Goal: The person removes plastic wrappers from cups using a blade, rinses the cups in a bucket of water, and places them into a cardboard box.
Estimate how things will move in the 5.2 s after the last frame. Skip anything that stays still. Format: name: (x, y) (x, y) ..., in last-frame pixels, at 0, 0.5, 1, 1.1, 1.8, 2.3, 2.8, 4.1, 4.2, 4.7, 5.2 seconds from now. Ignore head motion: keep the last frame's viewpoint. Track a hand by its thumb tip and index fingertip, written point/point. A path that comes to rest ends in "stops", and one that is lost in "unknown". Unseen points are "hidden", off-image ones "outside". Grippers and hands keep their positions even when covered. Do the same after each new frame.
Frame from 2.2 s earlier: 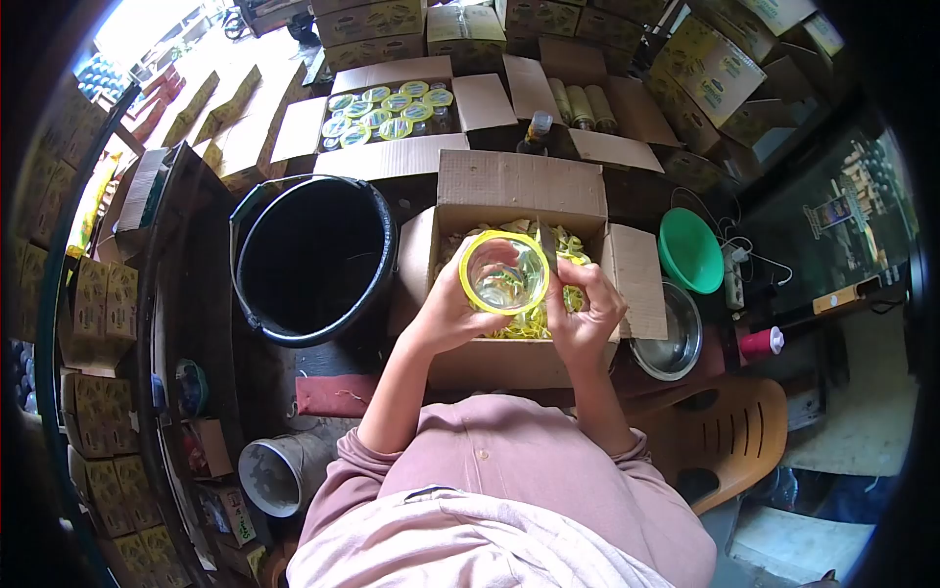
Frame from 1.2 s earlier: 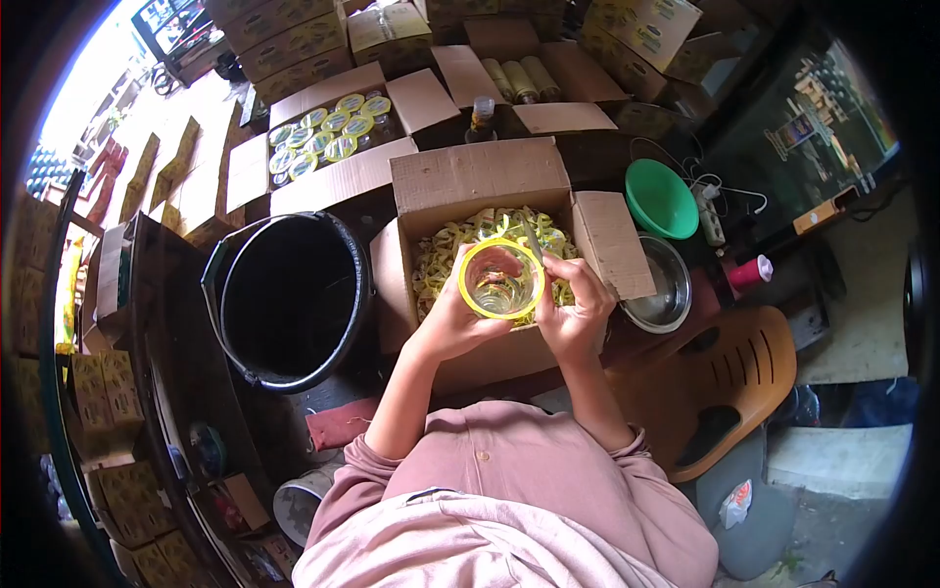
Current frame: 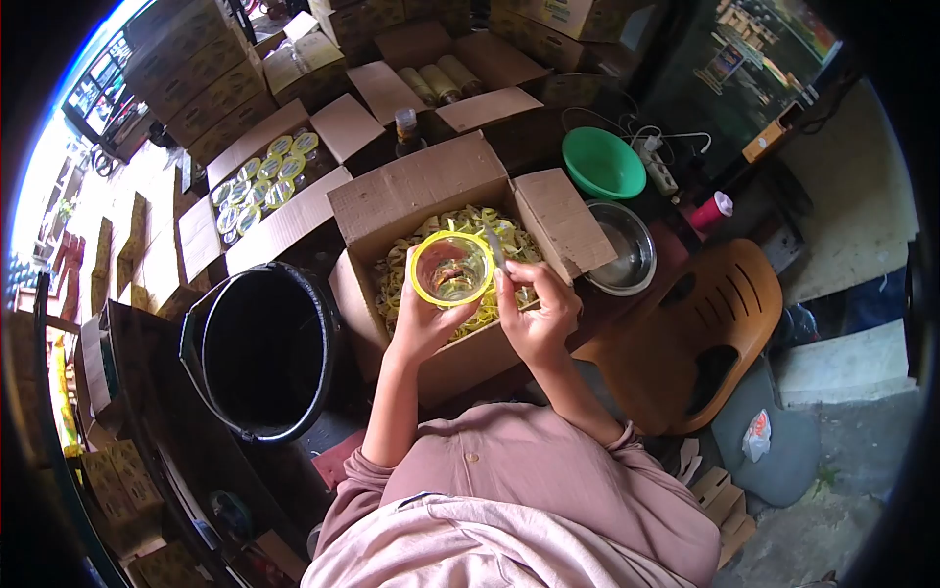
clear plastic cup with yellow rim: (452, 269) (438, 268) (455, 255) (460, 254) (467, 243) (463, 238) (435, 234) (447, 256) (444, 262) (416, 292) (434, 315)
small metal blade: (496, 248) (481, 246) (496, 239) (501, 233) (503, 209) (506, 204) (487, 223) (474, 214) (469, 217) (460, 268) (457, 272)
left hand: (479, 297)/(451, 245) (469, 294)/(434, 241) (489, 278)/(447, 230) (494, 279)/(454, 231) (492, 266)/(467, 220) (493, 266)/(462, 216) (469, 261)/(422, 207) (468, 285)/(432, 227) (467, 291)/(433, 233) (457, 312)/(409, 265) (463, 344)/(426, 288)
right hand: (504, 274)/(508, 268) (489, 274)/(492, 265) (506, 265)/(511, 256) (510, 258)/(515, 249) (512, 234)/(515, 224) (513, 230)/(517, 220) (489, 244)/(499, 235) (487, 240)/(486, 224) (482, 243)/(481, 227) (469, 289)/(474, 282) (470, 294)/(470, 284)

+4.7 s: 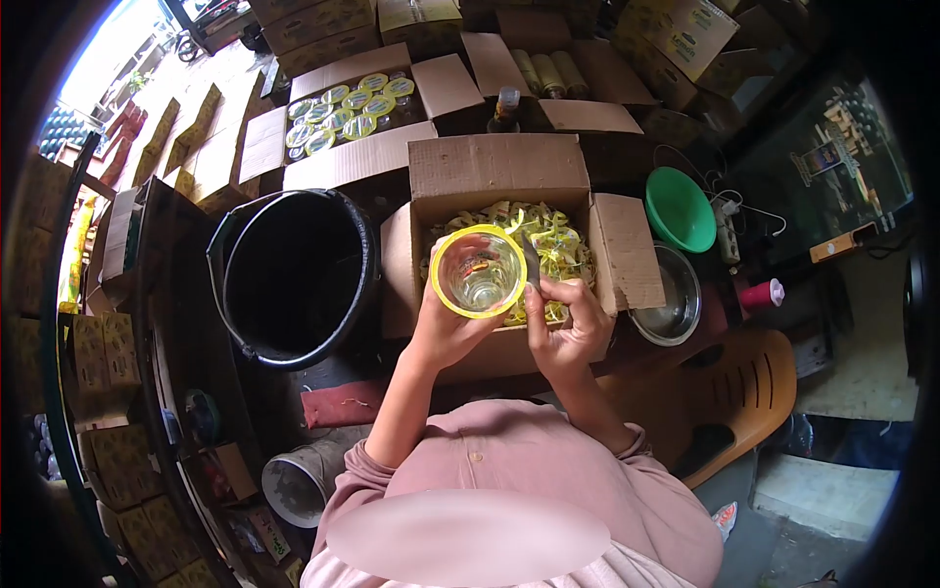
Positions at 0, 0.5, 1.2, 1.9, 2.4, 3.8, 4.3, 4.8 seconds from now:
clear plastic cup with yellow rim: (477, 272) (488, 300) (474, 275) (475, 262) (469, 258) (482, 275) (478, 268) (476, 250)
small metal blade: (532, 265) (528, 268) (513, 236) (516, 233) (515, 244) (515, 237) (518, 241) (524, 238)
left hand: (510, 305)/(480, 243) (505, 339)/(490, 271) (493, 314)/(468, 244) (491, 299)/(466, 228) (495, 292)/(460, 229) (506, 311)/(486, 246) (502, 306)/(482, 240) (498, 288)/(472, 223)
right hand: (532, 287)/(540, 283) (532, 293)/(538, 284) (518, 265)/(524, 259) (522, 258)/(526, 251) (520, 267)/(524, 260) (523, 263)/(528, 255) (525, 266)/(529, 259) (524, 263)/(532, 262)

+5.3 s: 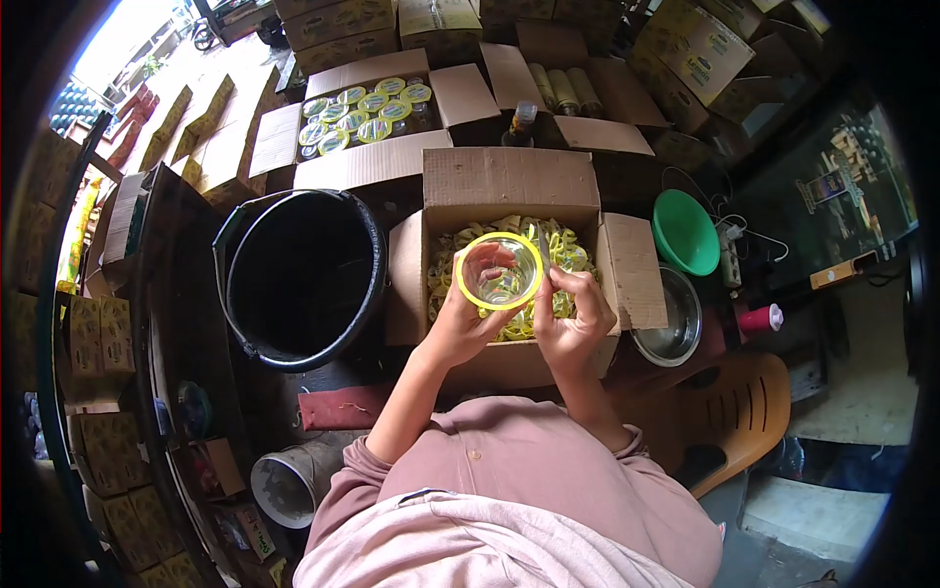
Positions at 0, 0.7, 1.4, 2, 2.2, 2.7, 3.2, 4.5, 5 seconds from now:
clear plastic cup with yellow rim: (499, 270) (492, 270) (486, 270) (491, 270) (496, 277) (506, 287) (487, 265) (489, 276) (471, 275)
small metal blade: (543, 251) (543, 252) (541, 250) (537, 261) (538, 251) (540, 245) (537, 259) (556, 240) (589, 290)
left hand: (522, 305)/(499, 247) (516, 307)/(495, 245) (516, 305)/(490, 243) (520, 302)/(490, 245) (519, 309)/(497, 254) (520, 318)/(506, 257) (514, 300)/(488, 239) (502, 313)/(497, 253) (495, 302)/(465, 249)
right hand: (544, 279)/(553, 275) (540, 284)/(549, 284) (539, 277)/(548, 277) (537, 286)/(543, 281) (540, 279)/(550, 277) (544, 278)/(549, 272) (537, 285)/(544, 284) (556, 263)/(561, 258) (590, 308)/(597, 291)

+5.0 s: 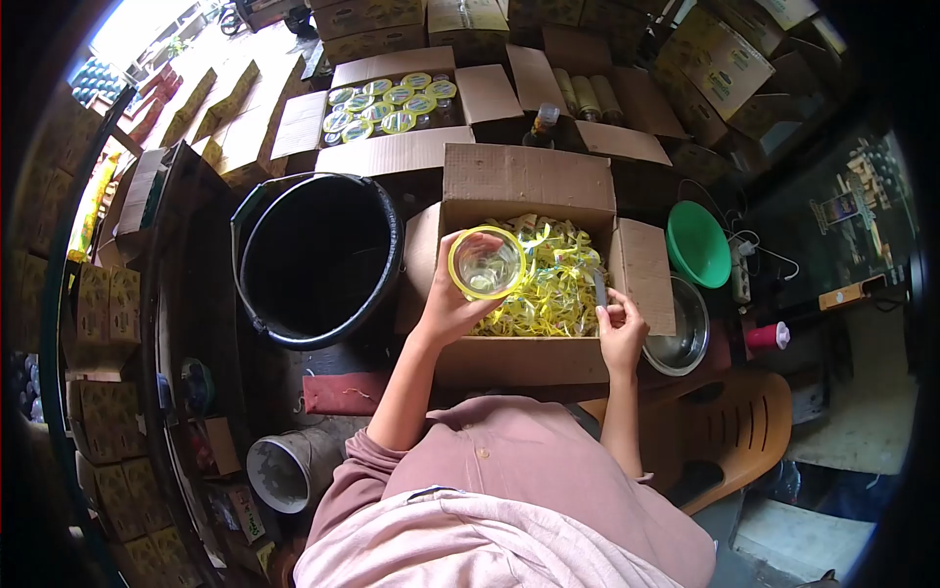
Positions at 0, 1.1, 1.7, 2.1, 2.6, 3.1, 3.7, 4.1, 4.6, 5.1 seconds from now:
clear plastic cup with yellow rim: (486, 263) (322, 265) (338, 261) (336, 253) (352, 273) (557, 102) (542, 123) stops
small metal blade: (601, 290) (632, 324) (629, 332) (629, 332) (629, 332) hidden hidden hidden hidden hidden
left hand: (508, 291)/(483, 237) (300, 277)/(315, 253) (308, 279)/(325, 255) (303, 301)/(369, 285) (259, 302)/(254, 292) (294, 290)/(283, 281) (296, 289)/(287, 281) (296, 294)/(288, 290) stops
right hand: (600, 308)/(609, 292) (627, 327)/(643, 319) (503, 300)/(542, 262) (349, 271)/(346, 240) (372, 273)/(368, 244) (561, 86)/(573, 75) (531, 110)/(543, 85) (441, 111)/(430, 101) (429, 124)/(426, 106) (442, 118)/(451, 97)

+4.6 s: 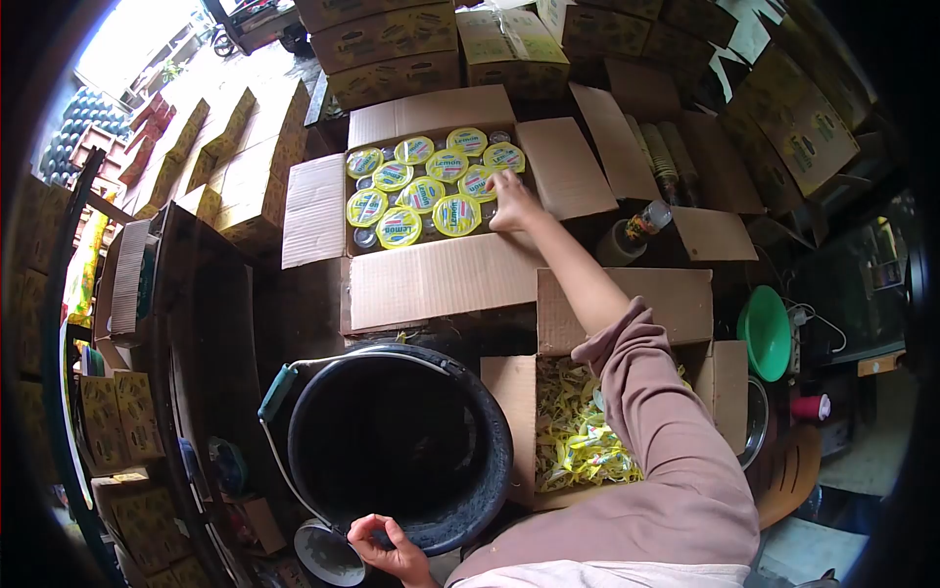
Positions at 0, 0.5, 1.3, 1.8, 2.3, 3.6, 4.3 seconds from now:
small metal blade: hidden hidden hidden hidden hidden (716, 483) (638, 521)
plastic drink cup with yellow lemon lid: (504, 157) (504, 157) (504, 157) (503, 157) (509, 143) (384, 560) (398, 534)
left hand: (386, 522)/(375, 520) (382, 518)/(373, 517) (384, 519)/(374, 519) (386, 517)/(371, 517) (386, 516)/(370, 517) (406, 550)/(375, 526) (433, 527)/(391, 512)
right hand: (499, 218)/(492, 189) (508, 200)/(519, 170) (518, 194)/(512, 171) (507, 186)/(499, 138) (507, 164)/(505, 123) (715, 467)/(721, 463) (635, 486)/(649, 461)

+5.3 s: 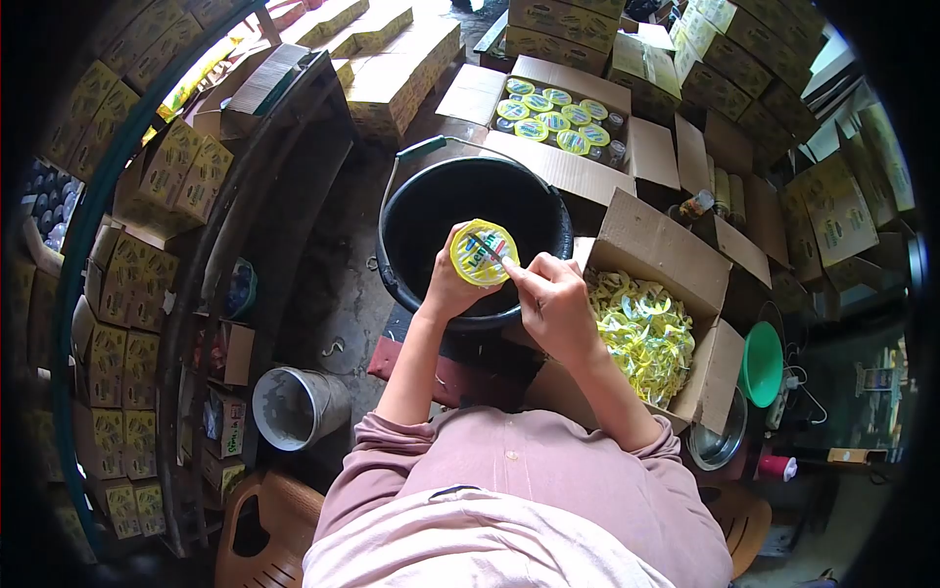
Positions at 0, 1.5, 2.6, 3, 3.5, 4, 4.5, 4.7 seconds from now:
small metal blade: (491, 251) (489, 242) (516, 280) (595, 341) (680, 399) (686, 392) stops
plastic drink cup with yellow lemon lid: (483, 253) (482, 246) (484, 254) (451, 264) (430, 225) (432, 276) stops
left hand: (507, 278)/(484, 230) (504, 266)/(460, 225) (497, 269)/(479, 226) (470, 266)/(486, 245) (453, 234)/(454, 227) (447, 304)/(444, 271) (455, 306)/(434, 279) (457, 300)/(435, 284)
right hand: (524, 285)/(504, 265) (513, 272)/(501, 252) (539, 313)/(528, 296) (605, 370)/(609, 348) (672, 420)/(684, 408) (677, 415)/(688, 404) stops

